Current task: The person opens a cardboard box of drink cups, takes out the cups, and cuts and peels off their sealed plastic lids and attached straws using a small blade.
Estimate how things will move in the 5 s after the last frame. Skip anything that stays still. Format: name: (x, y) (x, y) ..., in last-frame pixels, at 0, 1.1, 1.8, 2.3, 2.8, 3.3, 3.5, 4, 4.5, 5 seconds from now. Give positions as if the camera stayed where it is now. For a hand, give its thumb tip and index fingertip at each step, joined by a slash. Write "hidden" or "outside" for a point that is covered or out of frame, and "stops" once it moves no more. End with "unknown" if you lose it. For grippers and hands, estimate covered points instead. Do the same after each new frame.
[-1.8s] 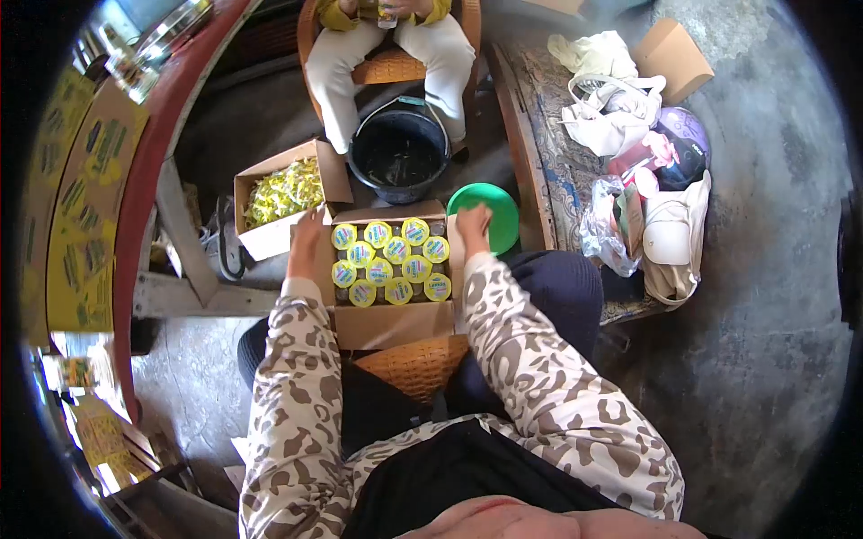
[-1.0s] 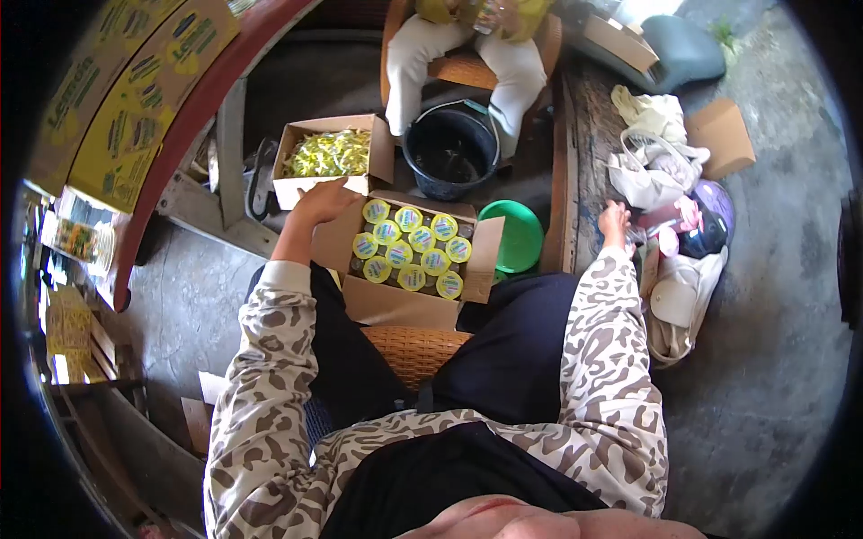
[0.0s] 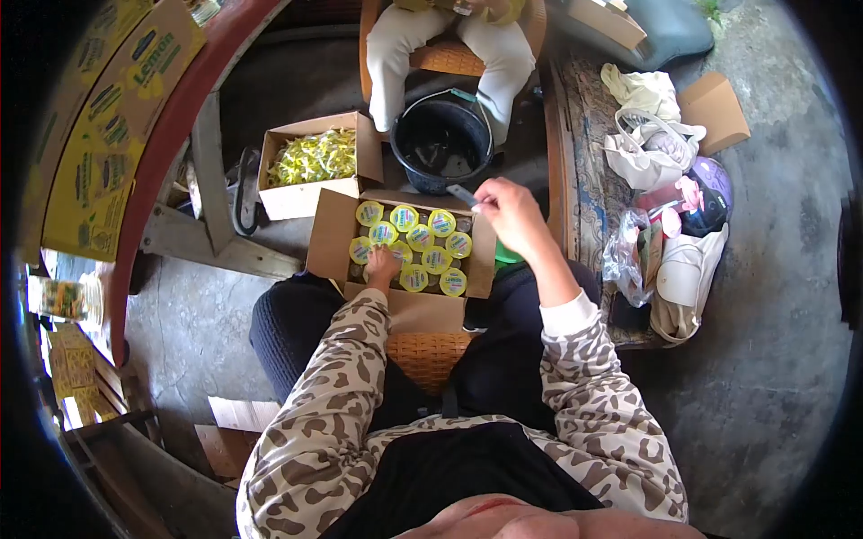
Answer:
clear drink cup with yellow lid: (401, 253) (397, 245) (391, 164) (407, 175) (427, 183) (421, 185) (425, 187) (429, 191) (420, 185) (424, 185)
small metal blade: (464, 197) (455, 182) (471, 163) (457, 136) (444, 177) (430, 185) (435, 190) (447, 178) (444, 181) (438, 170)
left hand: (400, 260)/(385, 247) (415, 250)/(382, 231) (358, 137)/(380, 133) (421, 186)/(410, 159) (443, 204)/(426, 167) (438, 207)/(420, 168) (441, 210)/(423, 169) (446, 215)/(427, 172) (440, 206)/(420, 168) (442, 205)/(421, 167)
right hand: (479, 206)/(482, 198) (467, 191)/(470, 185) (479, 177)/(485, 172) (471, 149)/(475, 144) (460, 183)/(463, 177) (449, 197)/(445, 188) (451, 197)/(448, 184) (458, 179)/(457, 174) (455, 189)/(454, 179) (462, 183)/(458, 173)

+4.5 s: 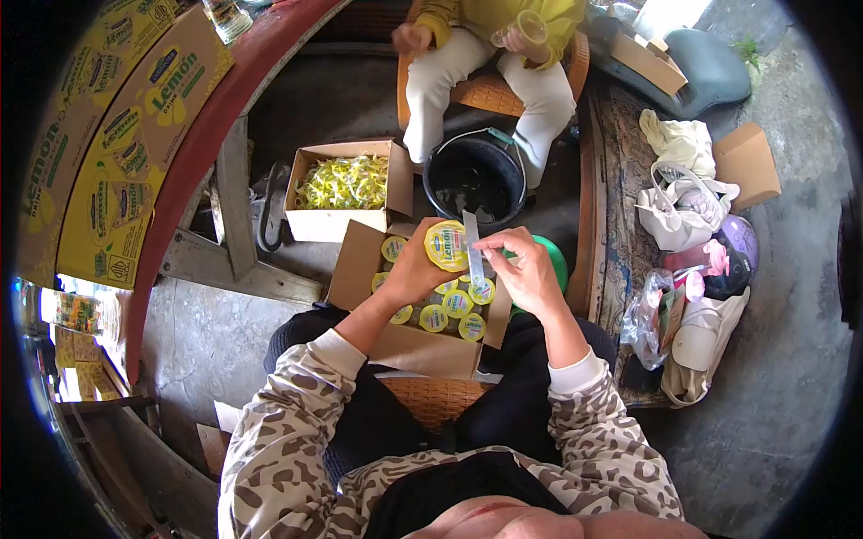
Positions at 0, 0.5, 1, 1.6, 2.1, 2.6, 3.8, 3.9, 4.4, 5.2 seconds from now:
small metal blade: (473, 247) (469, 235) (470, 240) (469, 239) (468, 240) (466, 238) (480, 236) (482, 236) (463, 256) (464, 263)
left hand: (466, 270)/(450, 226) (469, 268)/(452, 225) (476, 267)/(454, 221) (471, 271)/(454, 220) (473, 270)/(454, 220) (471, 268)/(449, 218) (463, 262)/(441, 211) (463, 266)/(444, 212) (466, 278)/(457, 222) (463, 288)/(460, 226)
right hand: (484, 256)/(484, 247) (491, 250)/(488, 241) (495, 252)/(479, 240) (484, 257)/(475, 241) (480, 260)/(471, 241) (481, 260)/(470, 240) (512, 245)/(496, 233) (514, 243)/(498, 233) (489, 262)/(478, 254) (484, 271)/(474, 262)

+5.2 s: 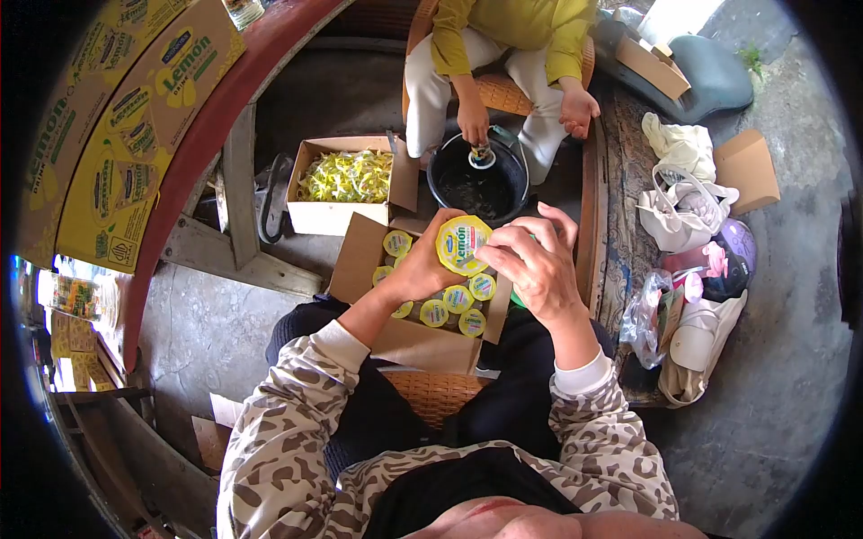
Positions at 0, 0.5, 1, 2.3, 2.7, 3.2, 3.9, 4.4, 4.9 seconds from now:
clear drink cup with yellow lid: (465, 245) (464, 247) (465, 247) (469, 239) (470, 196) (458, 207) (465, 190) (463, 189) (464, 201)
small metal blade: (473, 253) (469, 254) (468, 254) (520, 218) (565, 198) (529, 281) (502, 288) stops
left hand: (469, 280)/(468, 218) (471, 283)/(469, 220) (471, 283)/(470, 219) (480, 267)/(472, 215) (483, 213)/(472, 174) (475, 206)/(460, 185) (484, 178)/(469, 191) (473, 192)/(465, 193) (466, 211)/(454, 194)
right hand: (493, 262)/(483, 253) (487, 261)/(477, 252) (491, 255)/(482, 246) (540, 229)/(533, 220) (583, 214)/(582, 207) (548, 273)/(540, 273) (515, 292)/(510, 292) stops

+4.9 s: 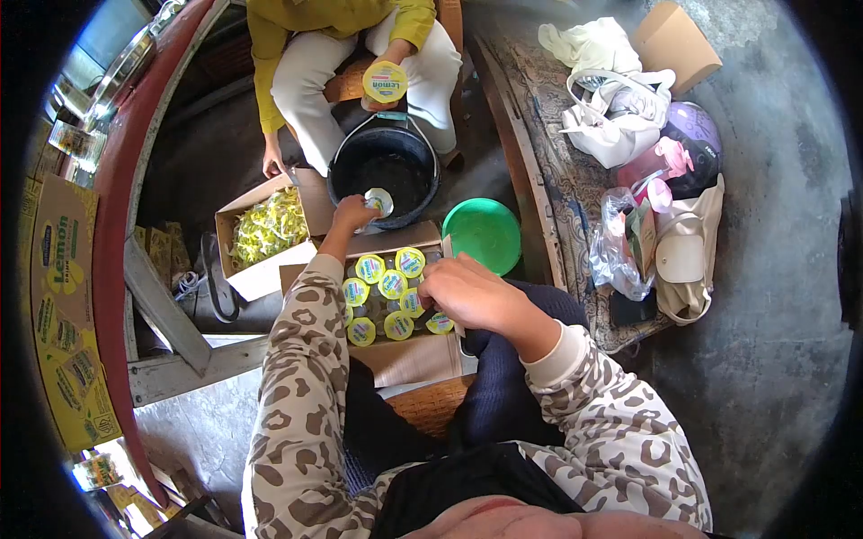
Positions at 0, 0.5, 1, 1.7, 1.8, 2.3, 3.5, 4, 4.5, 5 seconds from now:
clear drink cup with yellow lid: (376, 205) (379, 203) (375, 196) (374, 202) (369, 190) (364, 194) (333, 280) (341, 278) (333, 286) (334, 296)
small metal blade: (422, 306) (423, 307) hidden hidden hidden hidden (396, 255) (379, 267) (350, 284) (354, 298)
left hand: (380, 215)/(364, 202) (377, 214)/(367, 198) (364, 205)/(366, 190) (366, 209)/(363, 194) (366, 207)/(362, 192) (367, 209)/(361, 187) (361, 317)/(351, 276) (370, 301)/(351, 269) (349, 314)/(329, 268) (358, 331)/(353, 291)
right hand: (439, 302)/(433, 300) (439, 302)/(432, 302) (440, 303)/(433, 302) (440, 302)/(433, 301) (438, 300)/(435, 300) (435, 299)/(436, 300) (424, 251)/(421, 251) (416, 262)/(402, 261) (399, 282)/(380, 275) (391, 299)/(377, 291)

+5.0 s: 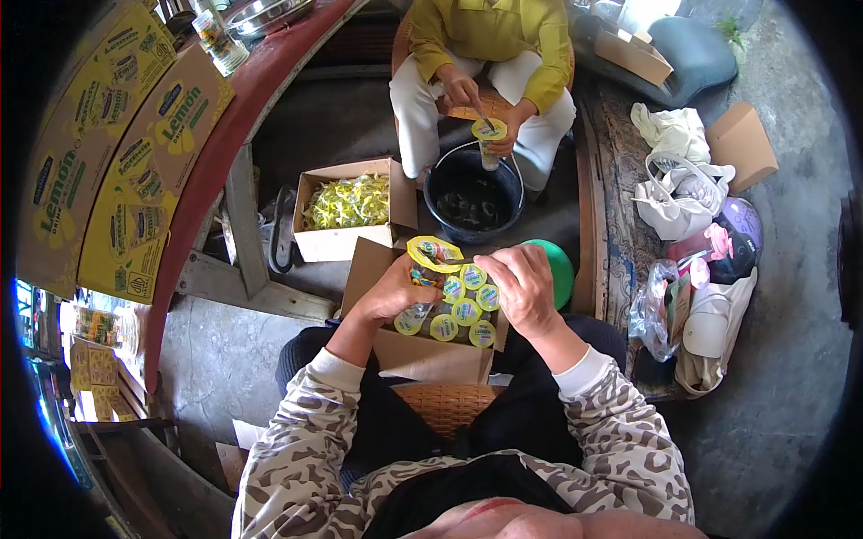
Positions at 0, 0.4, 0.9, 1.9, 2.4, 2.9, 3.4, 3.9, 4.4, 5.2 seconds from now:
clear drink cup with yellow lid: (433, 260) (444, 260) (436, 250) (428, 239) (430, 253) (451, 274) (463, 274) (459, 275) (458, 289) (458, 280)
small metal blade: (460, 261) (464, 258) (470, 245) hidden hidden hidden hidden hidden hidden hidden
left hand: (443, 295)/(449, 263) (443, 286)/(441, 247) (438, 283)/(437, 242) (435, 268)/(421, 225) (438, 276)/(425, 237) (465, 306)/(457, 261) (470, 297)/(461, 262) (468, 298)/(459, 262) (460, 317)/(458, 275) (462, 300)/(456, 264)
right hand: (488, 273)/(483, 259) (492, 268)/(485, 256) (494, 251)/(486, 244) (475, 319)/(473, 317) (463, 232)/(460, 229) (454, 265)/(459, 257) (470, 247)/(469, 244) (467, 252)/(471, 247) (456, 276)/(466, 270) (489, 252)/(486, 249)

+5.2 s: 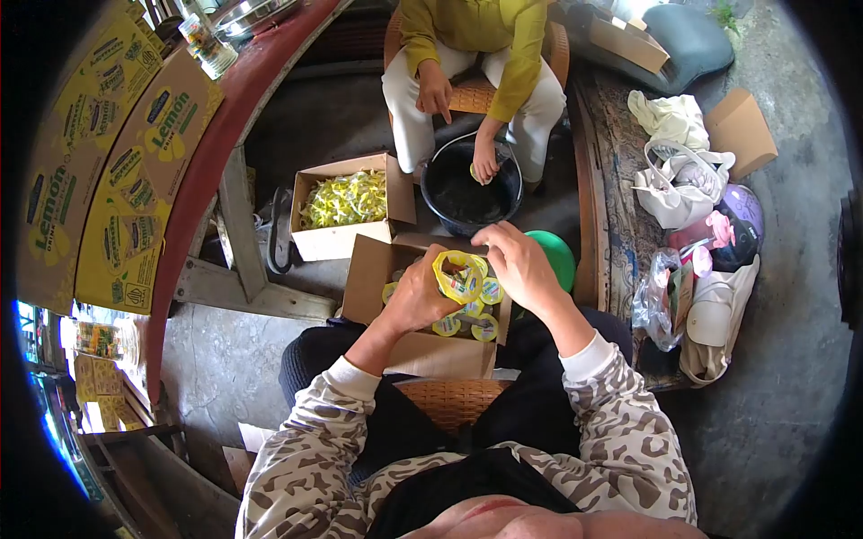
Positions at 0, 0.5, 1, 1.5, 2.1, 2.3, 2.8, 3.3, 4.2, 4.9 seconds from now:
clear drink cup with yellow lid: (458, 276) (462, 287) (464, 289) (460, 287) (466, 296) (469, 297) (461, 287) (450, 264) (454, 273) (462, 285)
left hand: (463, 297)/(456, 260) (470, 314)/(468, 280) (474, 314)/(471, 275) (475, 311)/(468, 273) (472, 325)/(471, 284) (477, 326)/(473, 280) (471, 314)/(461, 268) (465, 286)/(454, 245) (475, 302)/(465, 257) (486, 308)/(481, 291)
right hand: (489, 246)/(486, 244) (462, 281)/(470, 262) (465, 275)/(476, 271) (463, 272)/(472, 264) (468, 283)/(476, 273) (468, 280)/(478, 275) (460, 265)/(472, 265) (454, 261)/(461, 258) (444, 274)/(461, 279) (450, 272)/(482, 289)

